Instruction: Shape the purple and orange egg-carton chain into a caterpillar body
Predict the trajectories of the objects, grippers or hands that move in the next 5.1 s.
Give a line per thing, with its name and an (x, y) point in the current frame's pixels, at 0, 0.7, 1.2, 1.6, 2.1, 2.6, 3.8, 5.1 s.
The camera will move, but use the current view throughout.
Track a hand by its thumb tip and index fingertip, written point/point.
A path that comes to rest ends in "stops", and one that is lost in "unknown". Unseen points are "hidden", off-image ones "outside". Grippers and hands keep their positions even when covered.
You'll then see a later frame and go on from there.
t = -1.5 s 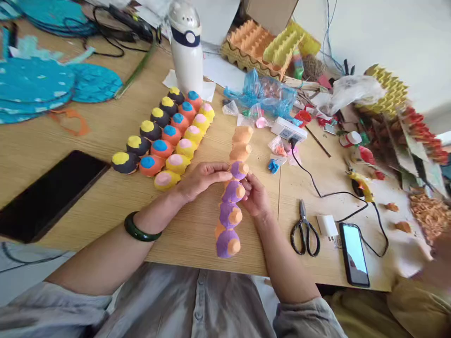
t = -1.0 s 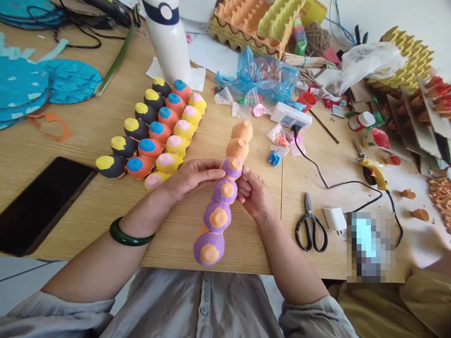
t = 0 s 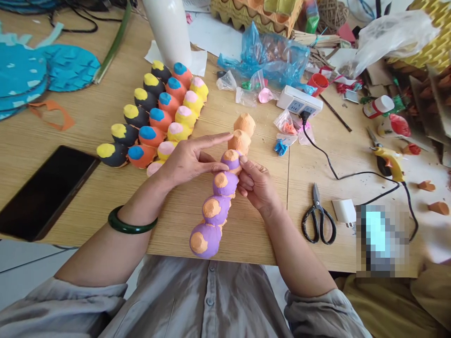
left hand: (233, 170)/(234, 139) (232, 170)/(237, 155) (233, 172)/(233, 156) (235, 164)/(232, 155) (234, 161)/(238, 148) (236, 166)/(242, 153) (234, 170)/(232, 137) (236, 159)/(241, 154)
right hand: (238, 151)/(249, 176) (235, 154)/(243, 178) (234, 154)/(238, 182) (235, 155)/(239, 182) (243, 149)/(248, 178) (242, 151)/(246, 179) (250, 157)/(249, 157) (242, 155)/(239, 165)

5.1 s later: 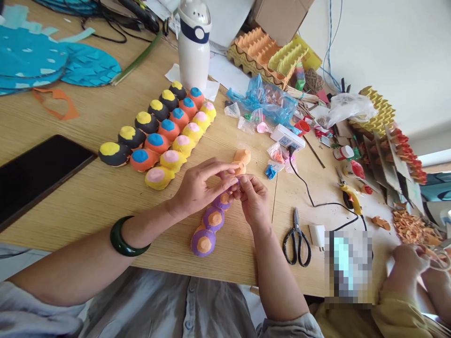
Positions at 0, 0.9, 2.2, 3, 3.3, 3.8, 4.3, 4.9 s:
purple and orange egg-carton chain: (223, 200) (223, 200) (223, 200) (223, 200) (223, 200) (224, 198) (215, 196) (216, 195)
small lump of purple clay: hidden (238, 183) (239, 187) (249, 189) (249, 192) hidden hidden hidden
left hand: (235, 177)/(240, 173) (235, 177)/(238, 179) (238, 183)/(242, 184) (229, 162)/(231, 171) (239, 177)/(239, 188) (234, 179)/(232, 171) (231, 173)/(228, 165) (228, 165)/(218, 173)
right hand: (241, 175)/(236, 182) (241, 176)/(234, 186) (244, 180)/(235, 190) (248, 175)/(245, 178) (233, 183)/(231, 179) (251, 170)/(245, 175) (246, 173)/(238, 178) (232, 184)/(221, 180)

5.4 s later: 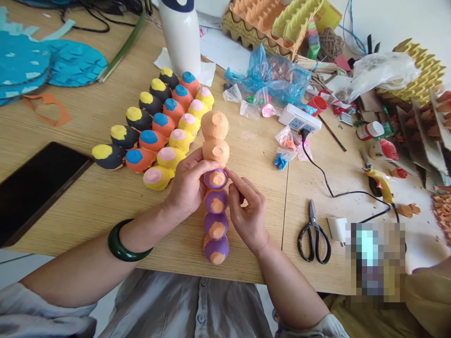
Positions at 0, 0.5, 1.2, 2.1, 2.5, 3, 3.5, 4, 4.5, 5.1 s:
purple and orange egg-carton chain: (216, 190) (215, 192) (213, 199) (220, 195) (223, 195) (224, 194) (228, 193) (227, 193) (223, 194) (224, 197)
left hand: (221, 156)/(213, 162) (231, 167)/(215, 164) (233, 174)/(225, 171) (236, 177)/(244, 170) (240, 179)/(244, 171) (238, 185)/(246, 169) (240, 186)/(249, 157) (239, 185)/(249, 160) unknown
right hand: (231, 187)/(216, 168) (229, 189)/(214, 173) (230, 180)/(242, 198) (234, 173)/(237, 193) (237, 172)/(243, 191) (238, 171)/(249, 190) (244, 170)/(251, 189) (244, 171)/(247, 192) (239, 173)/(244, 193) (240, 175)/(244, 191)

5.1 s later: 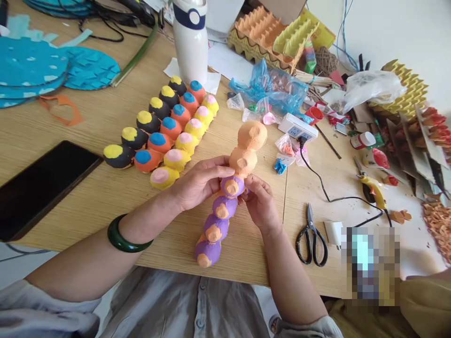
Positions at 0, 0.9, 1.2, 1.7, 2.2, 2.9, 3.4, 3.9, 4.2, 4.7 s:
purple and orange egg-carton chain: (228, 197) (229, 201) (230, 202) (238, 207) (235, 204) (230, 197) stops
small lump of purple clay: hidden hidden hidden hidden hidden hidden hidden (256, 173) (256, 177) (245, 180)
left hand: (240, 169)/(242, 169) (239, 177)/(239, 178) (240, 178)/(242, 177) (238, 195)/(247, 187) (237, 182)/(244, 174) (240, 169)/(236, 170) (239, 168)/(236, 169) (236, 172)/(236, 170) (227, 164)/(217, 168) (244, 179)/(244, 180)
right hand: (244, 177)/(246, 193) (242, 180)/(247, 195) (244, 180)/(248, 194) (247, 186)/(249, 196) (244, 180)/(247, 192) (240, 171)/(242, 184) (246, 176)/(246, 171) (255, 169)/(255, 167) (257, 165)/(250, 168) (250, 170)/(243, 161)

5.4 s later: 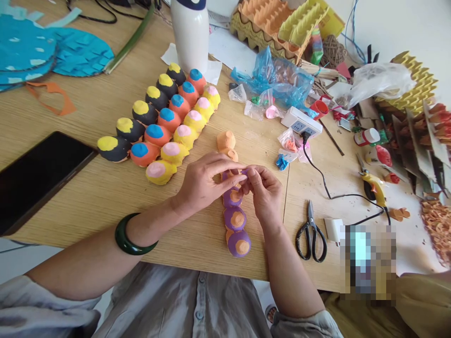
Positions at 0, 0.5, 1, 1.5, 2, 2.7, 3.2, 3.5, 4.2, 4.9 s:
purple and orange egg-carton chain: (233, 195) (233, 195) (233, 195) (231, 193) (243, 194) (249, 195) (248, 196) (248, 195) (246, 194) (240, 197)
small lump of purple clay: (244, 175) (243, 173) (255, 169) hidden hidden hidden hidden hidden hidden hidden
left hand: (244, 171)/(245, 171) (244, 171)/(245, 167) (235, 155)/(233, 160) (228, 168)/(227, 147) (237, 175)/(247, 159) (233, 178)/(259, 171) (237, 181)/(261, 177) (235, 171)/(251, 169) (255, 181)/(251, 196) (251, 187)/(242, 201)
right hand: (249, 167)/(242, 173) (249, 166)/(244, 171) (254, 165)/(255, 167) (239, 170)/(241, 182) (254, 169)/(252, 172) (262, 169)/(260, 173) (260, 170)/(257, 175) (262, 170)/(256, 171) (259, 170)/(254, 174) (252, 176)/(249, 176)

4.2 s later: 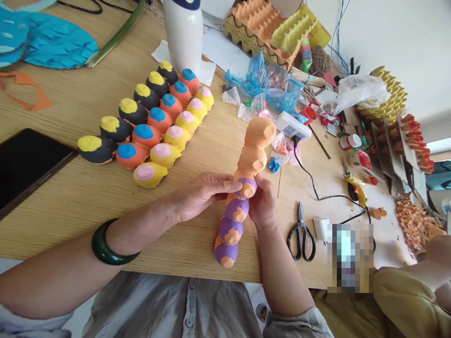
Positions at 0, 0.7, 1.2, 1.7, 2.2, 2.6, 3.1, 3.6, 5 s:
purple and orange egg-carton chain: (240, 197) (234, 200) (237, 199) (239, 199) (239, 201) (232, 201) (232, 200) (224, 198) (231, 193)
left hand: (249, 184)/(245, 199) (245, 190)/(236, 204) (240, 180)/(241, 191) (248, 189)/(245, 192) (240, 184)/(242, 193) (241, 186)/(230, 196) (242, 178)/(231, 194) (238, 170)/(226, 183) (242, 179)/(250, 168)
right hand: (253, 173)/(247, 177) (246, 179)/(242, 179) (250, 176)/(246, 178) (252, 174)/(244, 178) (252, 175)/(245, 181) (241, 179)/(237, 186) (243, 176)/(238, 181) (240, 169)/(235, 185) (255, 164)/(247, 184)

